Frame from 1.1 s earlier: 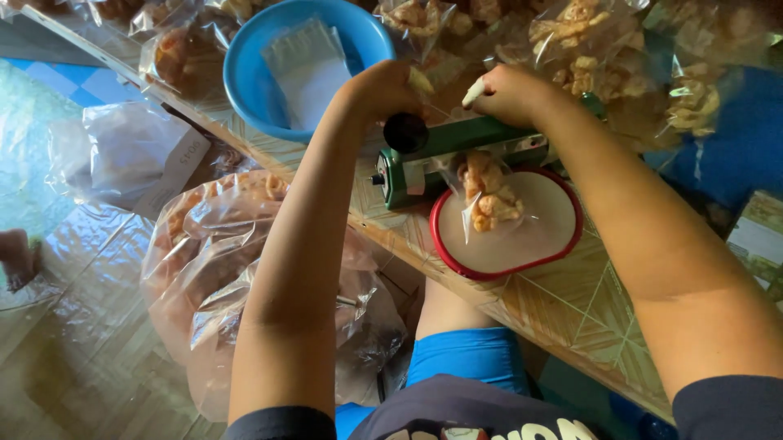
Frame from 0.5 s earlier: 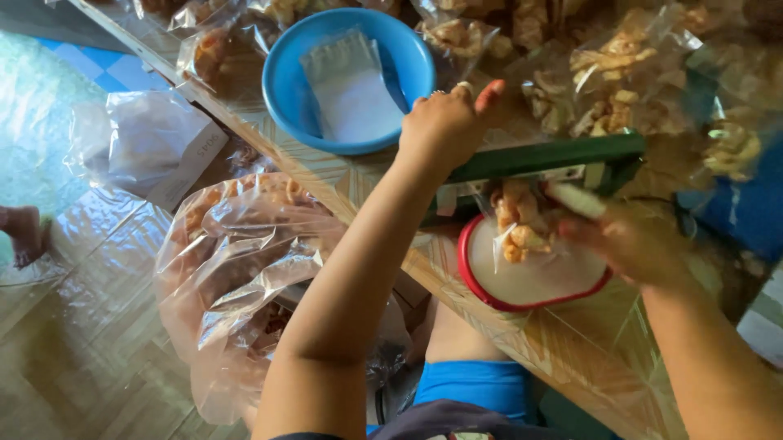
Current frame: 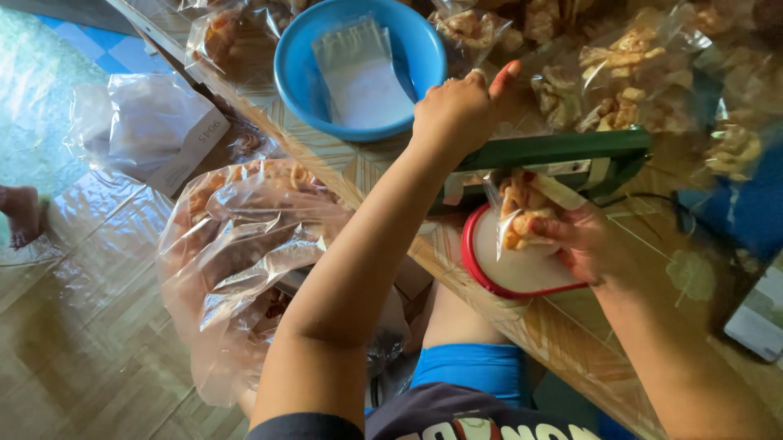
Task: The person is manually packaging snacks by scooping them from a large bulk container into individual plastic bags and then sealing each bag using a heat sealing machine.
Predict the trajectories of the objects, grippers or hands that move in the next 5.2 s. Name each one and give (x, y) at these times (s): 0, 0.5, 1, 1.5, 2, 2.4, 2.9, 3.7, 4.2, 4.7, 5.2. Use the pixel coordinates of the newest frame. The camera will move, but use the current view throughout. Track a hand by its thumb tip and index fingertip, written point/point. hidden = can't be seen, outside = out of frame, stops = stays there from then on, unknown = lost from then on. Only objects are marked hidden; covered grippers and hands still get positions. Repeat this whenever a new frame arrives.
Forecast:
small clear bag filled with snacks: (524, 216) (498, 304) hidden hidden hidden hidden hidden hidden hidden hidden hidden
metal scoop: hidden hidden (287, 370) (300, 293) (305, 307) (304, 292) (284, 313) (288, 311) (308, 295) (312, 294) (301, 305)
small clear plastic bag: hidden (333, 75) (336, 91) (274, 279) (224, 427) (228, 437) outside (203, 402) (267, 333) (289, 315) (280, 320)
left hand: (515, 75)/(475, 108) (440, 10)/(439, 10) (369, 135)/(371, 116) (149, 293)/(117, 274) (227, 418)/(220, 400) (225, 415)/(222, 412) (194, 429)/(184, 415) (199, 395)/(186, 376) (257, 326)/(250, 316) (277, 303)/(273, 297) (264, 315)/(258, 309)
right hand: (536, 230)/(524, 179) (571, 322)/(517, 298) (448, 309)/(433, 273) (343, 315)/(347, 305) (339, 292)/(342, 289) (340, 289)/(340, 284) (324, 300)/(326, 295) (322, 315)/(315, 305) (351, 305)/(350, 288) (350, 312)/(351, 297) (344, 319)/(344, 305)

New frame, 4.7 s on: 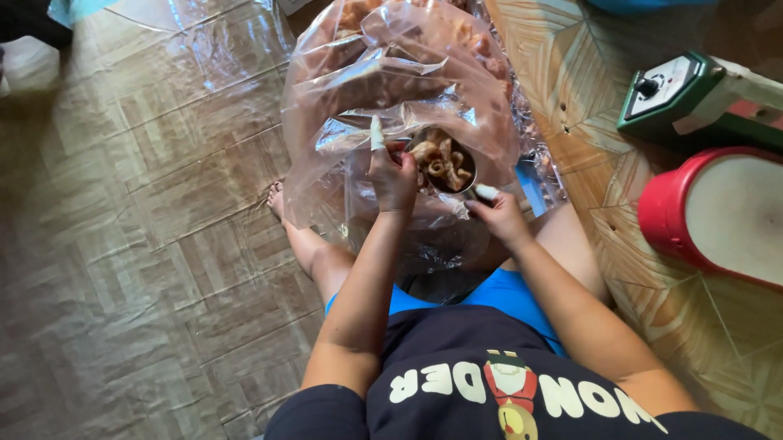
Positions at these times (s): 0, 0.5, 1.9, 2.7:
metal scoop: (444, 164) (437, 166) (430, 147) (423, 158)
small clear plastic bag: (412, 174) (401, 174) (389, 159) (360, 158)
left hand: (404, 156)/(403, 148) (387, 162)/(384, 153) (368, 144)/(356, 120) (338, 154)/(342, 156)
right hand: (464, 202)/(469, 190) (464, 204)/(467, 191) (479, 165)/(489, 167) (452, 174)/(454, 172)

